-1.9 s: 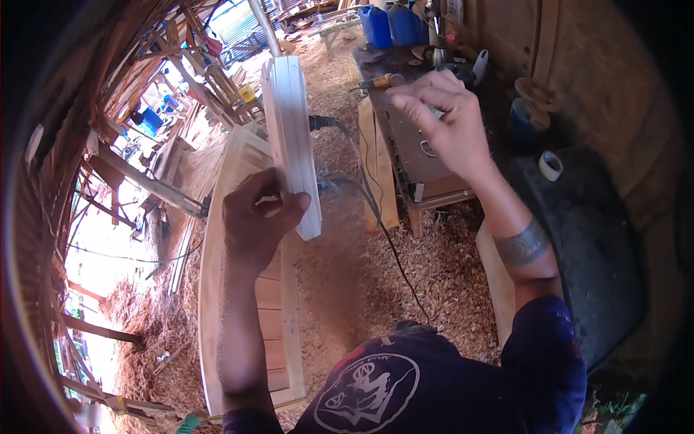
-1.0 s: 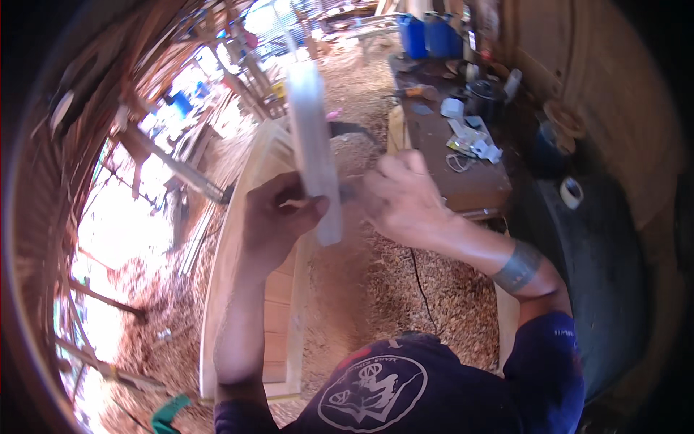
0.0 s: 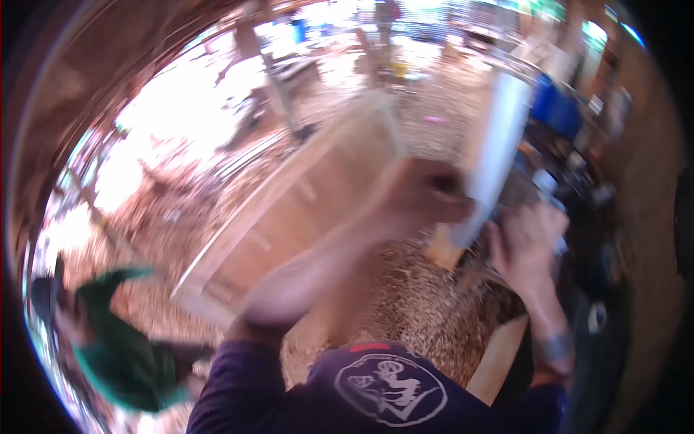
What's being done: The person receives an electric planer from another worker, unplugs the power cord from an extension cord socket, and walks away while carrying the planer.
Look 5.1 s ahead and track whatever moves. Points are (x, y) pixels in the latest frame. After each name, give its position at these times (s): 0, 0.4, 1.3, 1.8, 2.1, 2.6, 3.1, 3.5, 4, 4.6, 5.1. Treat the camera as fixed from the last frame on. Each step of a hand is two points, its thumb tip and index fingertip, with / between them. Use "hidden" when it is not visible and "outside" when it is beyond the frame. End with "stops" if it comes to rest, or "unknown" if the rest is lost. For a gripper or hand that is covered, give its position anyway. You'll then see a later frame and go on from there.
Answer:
white power strip: (493, 157) (495, 169) (516, 149) stops
black power cord with plug: (493, 219) (481, 241) (504, 252) (477, 304) (466, 318) (455, 350) (438, 359) (440, 365) (441, 356) (430, 349) (370, 349)
left hand: (466, 207)/(457, 196) (462, 213)/(453, 202) (447, 280)/(447, 269) (473, 317)/(469, 320) (458, 319)/(455, 318) (420, 358)/(424, 353) (317, 354)/(318, 350) (298, 361)/(300, 362) (319, 352)/(322, 350) (324, 364)/(321, 362) (365, 372)/(374, 358)
right hand: (501, 225)/(510, 217) (488, 249)/(495, 235) (503, 261)/(512, 254) (540, 273)/(544, 264) (520, 304)/(507, 319) (489, 327)/(481, 325) (451, 348)/(446, 350) (443, 372)/(442, 374) (443, 360)/(444, 361) (438, 351)/(439, 352) (376, 332)/(375, 332)

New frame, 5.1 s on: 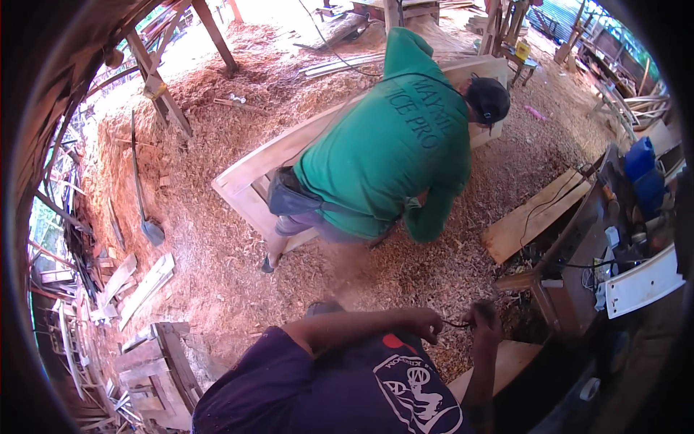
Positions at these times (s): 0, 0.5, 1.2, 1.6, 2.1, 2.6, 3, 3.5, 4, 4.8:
black power cord with plug: (464, 321) (358, 341) (323, 339) (325, 370) (273, 298) (186, 263) (133, 249) (89, 295) (87, 308) (83, 337)
yellow electric planer: hidden hidden outside outside outside (294, 433) (292, 386) (196, 282) (158, 211) (87, 224)
left hand: (434, 339)/(443, 327) (348, 325)/(358, 339) (315, 327)/(326, 327) (309, 365)/(314, 366) (241, 281)/(247, 283) (171, 252)/(177, 255) (110, 251)/(114, 248) (61, 281)/(64, 282) (67, 311)/(68, 311) (73, 348)/(74, 347)
right hand: (475, 307)/(474, 306) (343, 331)/(346, 328) (287, 411)/(290, 410) outside outside outside (299, 382)/(303, 383) (187, 267)/(194, 273) (151, 201)/(156, 203) (80, 215)/(83, 216)

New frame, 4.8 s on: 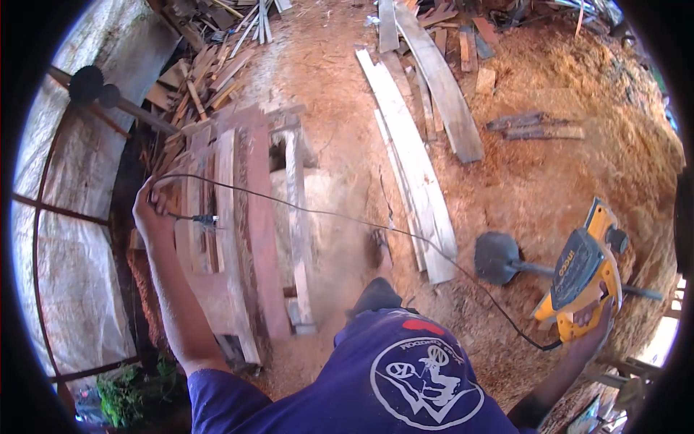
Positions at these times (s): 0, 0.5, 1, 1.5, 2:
black power cord with plug: (211, 184) (306, 46) outside outside (294, 18)
yellow electric planer: (583, 273) (469, 9) outside outside (271, 22)
left hand: (148, 179)/(155, 174) (282, 39)/(295, 42) outside outside (273, 18)/(270, 20)
right hand: (612, 299)/(605, 282) (496, 5)/(497, 6) outside outside (405, 10)/(407, 11)

